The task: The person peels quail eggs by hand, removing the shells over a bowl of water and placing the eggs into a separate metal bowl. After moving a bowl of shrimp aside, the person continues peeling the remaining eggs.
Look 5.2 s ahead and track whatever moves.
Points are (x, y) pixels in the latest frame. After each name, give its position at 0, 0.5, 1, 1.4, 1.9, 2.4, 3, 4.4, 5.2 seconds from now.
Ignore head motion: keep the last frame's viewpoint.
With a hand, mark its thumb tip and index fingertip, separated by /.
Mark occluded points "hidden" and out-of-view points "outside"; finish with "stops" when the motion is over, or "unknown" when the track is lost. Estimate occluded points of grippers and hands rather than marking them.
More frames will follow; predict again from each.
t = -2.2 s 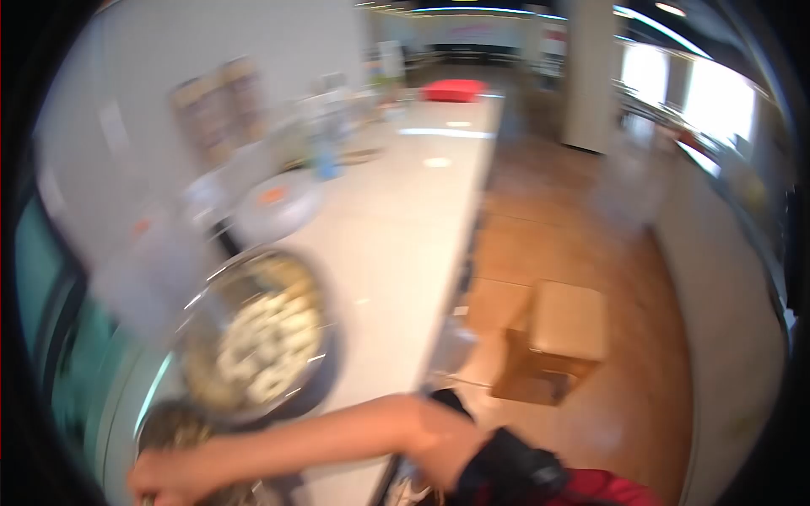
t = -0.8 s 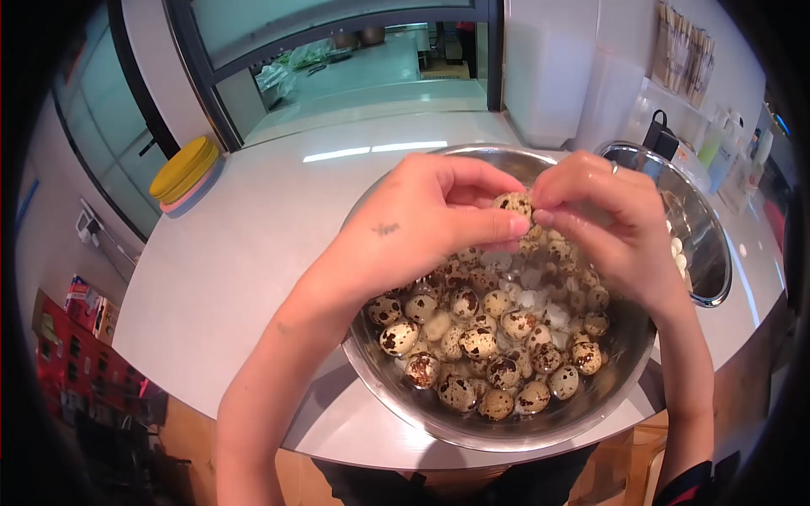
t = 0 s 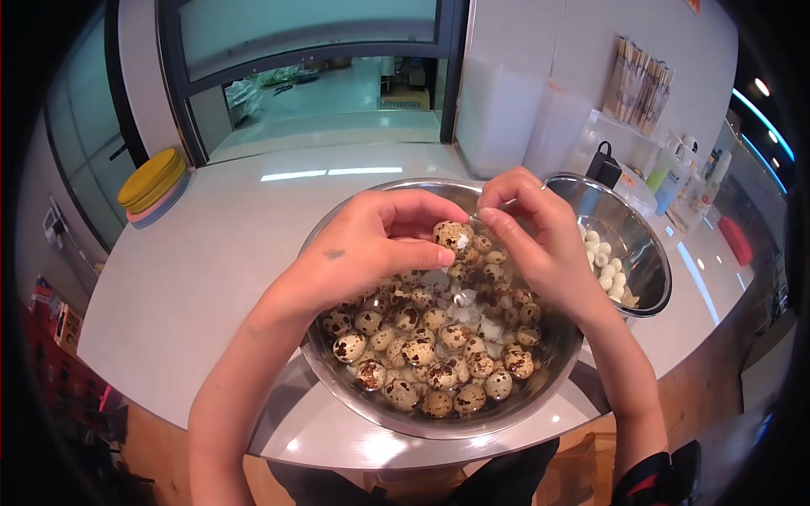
quail egg: (452, 238) (444, 237) (454, 229) (448, 235) (447, 218) (460, 230) (455, 231) (453, 224) (448, 243)
left hand: (452, 260)/(462, 226) (448, 259)/(445, 221) (455, 245)/(455, 213) (447, 237)/(457, 216) (439, 213)/(457, 198) (448, 238)/(462, 205) (445, 237)/(451, 210) (455, 237)/(456, 216) (457, 270)/(445, 224)
right hand: (489, 218)/(490, 211) (471, 251)/(470, 236) (485, 235)/(483, 218) (478, 255)/(474, 242) (484, 237)/(488, 221) (486, 232)/(485, 214) (474, 250)/(484, 232) (483, 240)/(481, 219) (474, 253)/(477, 234)

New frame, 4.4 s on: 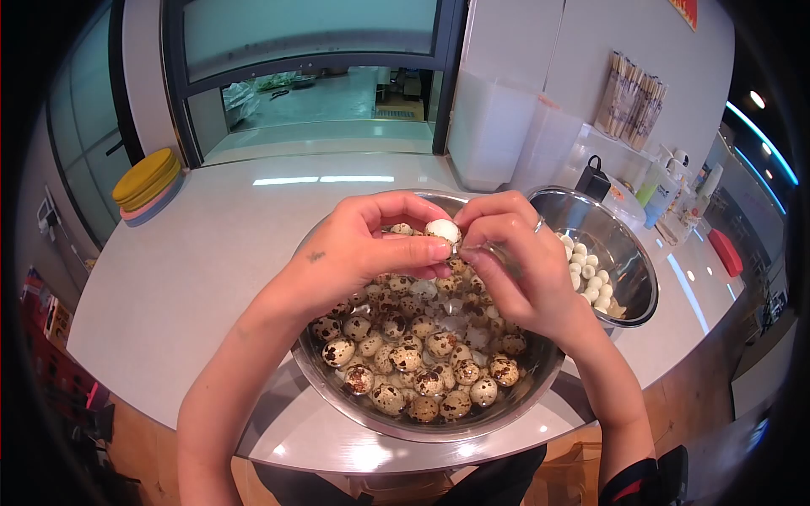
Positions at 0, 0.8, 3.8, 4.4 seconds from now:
quail egg: (442, 235) (437, 254) hidden (459, 234)
left hand: (443, 248)/(445, 228) (444, 279)/(434, 235) (470, 269)/(478, 240) (459, 249)/(468, 207)
right hand: (470, 251)/(468, 232) (461, 264)/(465, 246) (484, 225)/(471, 207) (511, 214)/(510, 212)

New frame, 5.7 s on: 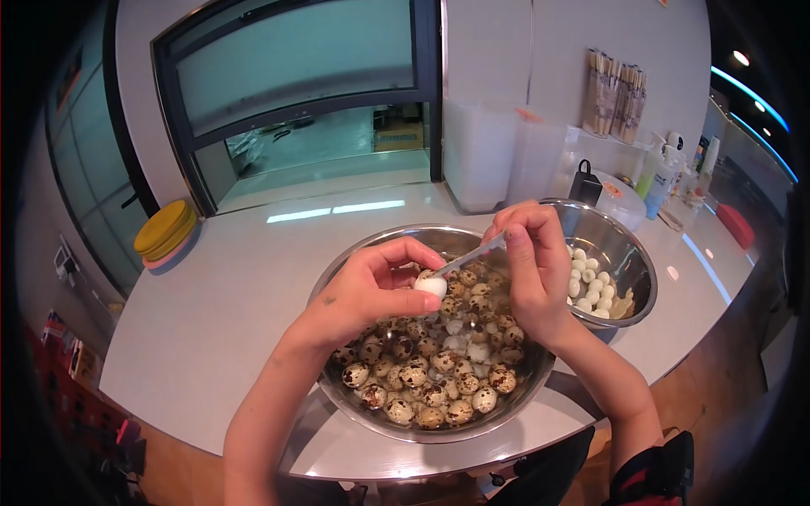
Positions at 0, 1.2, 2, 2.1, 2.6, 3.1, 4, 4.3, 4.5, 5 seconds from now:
quail egg: (430, 287) (417, 261) (408, 236) (430, 257) (441, 287) (442, 287) (449, 286) stops
left hand: (435, 304)/(438, 262) (427, 275)/(433, 229) (396, 233)/(410, 216) (416, 253)/(427, 235) (442, 288)/(453, 257) (449, 299)/(448, 266) (450, 300)/(452, 270) (450, 298)/(452, 270) (449, 297)/(450, 267) (450, 306)/(453, 267)
right hand: (508, 230)/(503, 232) (557, 199)/(543, 197) (457, 268)/(460, 253) (455, 276)/(462, 252) (458, 289)/(462, 269) (455, 292)/(457, 271) (464, 271)/(466, 259) (466, 267)/(470, 260) (460, 270)/(471, 263) (468, 263)/(474, 260)

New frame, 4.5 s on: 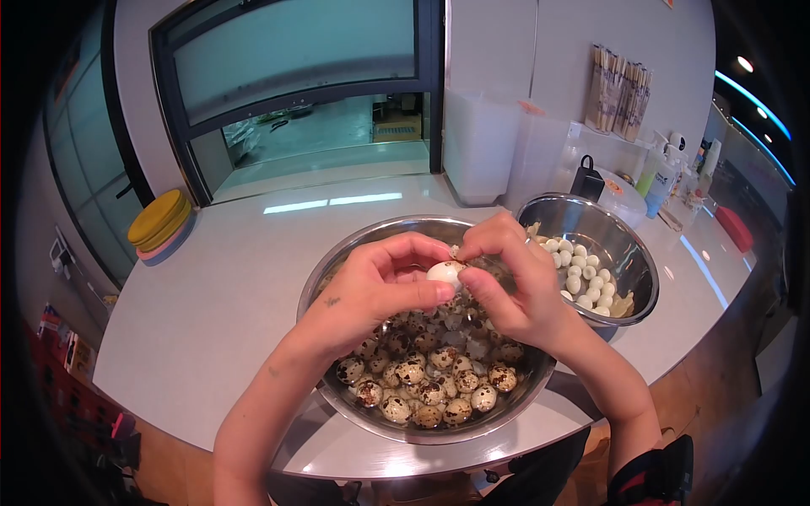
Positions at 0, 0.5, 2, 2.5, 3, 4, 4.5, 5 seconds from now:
left hand: (451, 292)/(451, 260) (452, 301)/(455, 260) (446, 271)/(444, 264) (452, 285)/(446, 268) (443, 290)/(439, 248) (453, 297)/(442, 257) (449, 294)/(444, 248) (450, 298)/(443, 247)
right hand: (463, 263)/(474, 256) (472, 256)/(477, 253) (452, 288)/(454, 262) (466, 266)/(471, 256) (461, 268)/(463, 245) (467, 262)/(470, 252) stops

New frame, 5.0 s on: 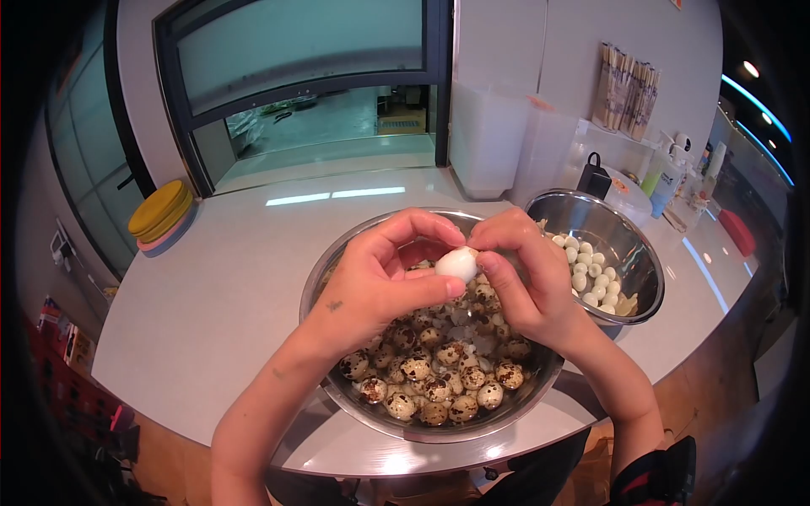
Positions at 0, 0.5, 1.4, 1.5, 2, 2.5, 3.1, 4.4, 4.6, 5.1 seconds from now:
quail egg: (457, 266) (461, 273) (449, 274) (445, 273) (454, 290) (460, 301) (462, 298) hidden hidden hidden
quail egg: hidden hidden hidden hidden hidden hidden hidden hidden (436, 340) (430, 321)
left hand: (462, 292)/(456, 239) (455, 276)/(458, 242) (437, 276)/(458, 249) (435, 276)/(456, 253) (468, 328)/(474, 314) (482, 294)/(477, 300) (469, 320)/(469, 304) (429, 306)/(428, 302) (426, 306)/(429, 304) (424, 334)/(425, 318)
right hand: (478, 257)/(481, 246) (478, 261)/(483, 248) (483, 245)/(488, 239) (471, 256)/(473, 248) (507, 323)/(508, 316) (514, 302)/(515, 293) (543, 281)/(541, 271) (457, 359)/(453, 339) (450, 356)/(447, 328) (440, 341)/(429, 309)

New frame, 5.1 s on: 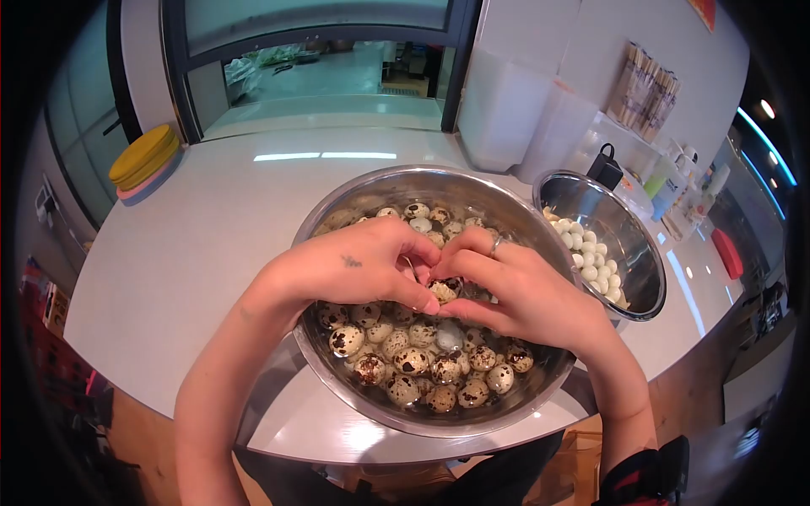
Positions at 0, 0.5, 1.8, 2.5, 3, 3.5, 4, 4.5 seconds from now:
quail egg: (443, 292) (444, 294) (454, 257) (467, 234) (446, 240) (452, 235) (458, 226) (462, 217)
left hand: (437, 307)/(435, 288) (421, 294)/(416, 290) (456, 269)/(450, 271) (448, 229)/(462, 223) (456, 257)/(466, 232) (454, 247)/(464, 222) (459, 245)/(464, 208) (459, 226)/(462, 198)
right hand: (452, 316)/(444, 277) (453, 316)/(442, 283) (460, 283)/(453, 243) (483, 247)/(480, 213) (475, 265)/(467, 232) (481, 251)/(482, 242) (480, 254)/(478, 231) (475, 263)/(483, 240)

